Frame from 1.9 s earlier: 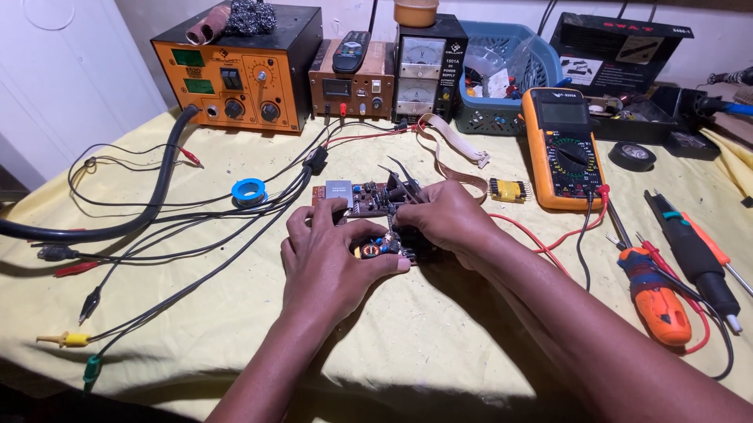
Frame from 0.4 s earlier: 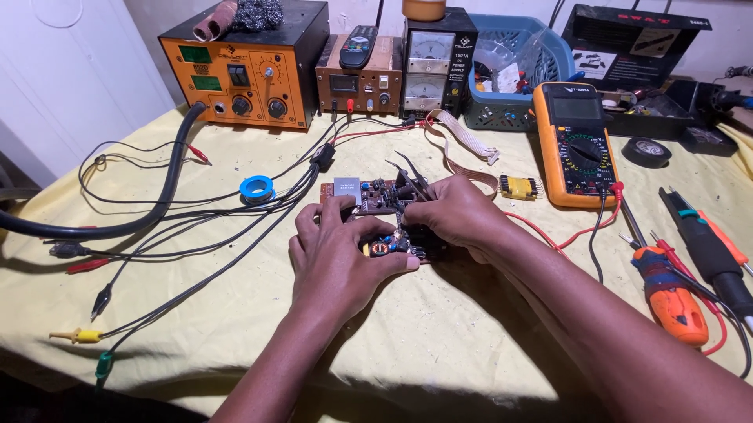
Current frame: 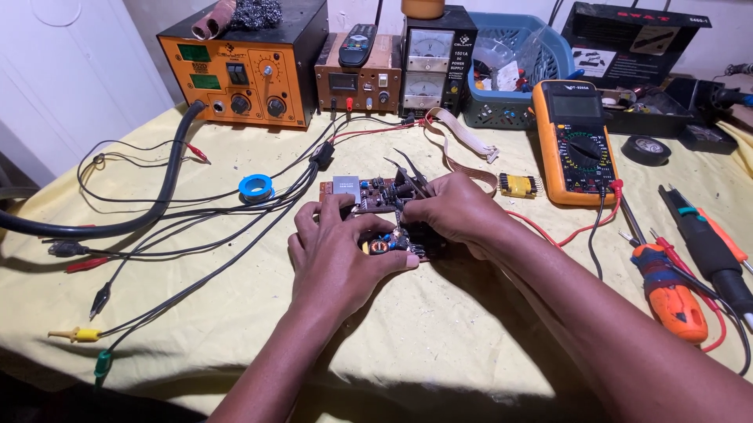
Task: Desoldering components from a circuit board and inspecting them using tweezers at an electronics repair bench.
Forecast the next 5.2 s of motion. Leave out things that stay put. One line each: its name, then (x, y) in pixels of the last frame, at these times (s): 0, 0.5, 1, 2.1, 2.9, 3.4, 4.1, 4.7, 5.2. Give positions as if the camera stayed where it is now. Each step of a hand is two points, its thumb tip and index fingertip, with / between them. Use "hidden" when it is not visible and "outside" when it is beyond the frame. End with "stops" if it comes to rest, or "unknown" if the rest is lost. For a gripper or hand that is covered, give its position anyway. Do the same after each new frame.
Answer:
black curved-tip tweezers: (425, 194) (423, 192) (424, 193) (426, 195) (458, 232) (445, 234) stops
right hand: (399, 216)/(414, 219) (394, 219)/(413, 221) (394, 217)/(415, 222) (398, 212)/(422, 223) (448, 224)/(448, 249) (436, 223)/(443, 249) (436, 222)/(440, 246) stops

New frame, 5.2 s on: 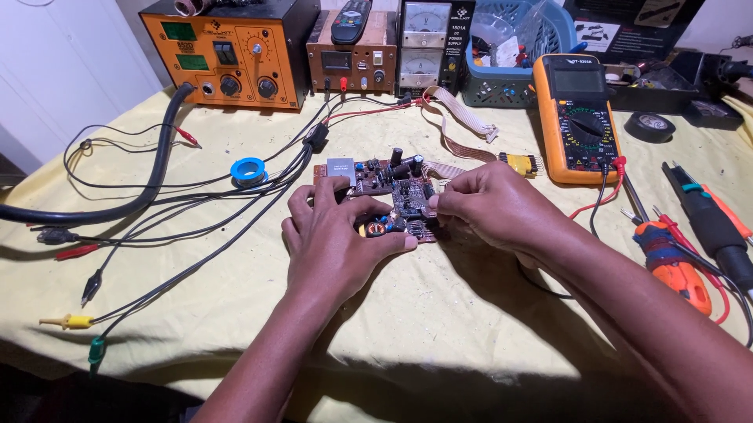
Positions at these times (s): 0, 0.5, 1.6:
right hand: (437, 204)/(438, 223) (441, 204)/(439, 223) (429, 199)/(454, 230)

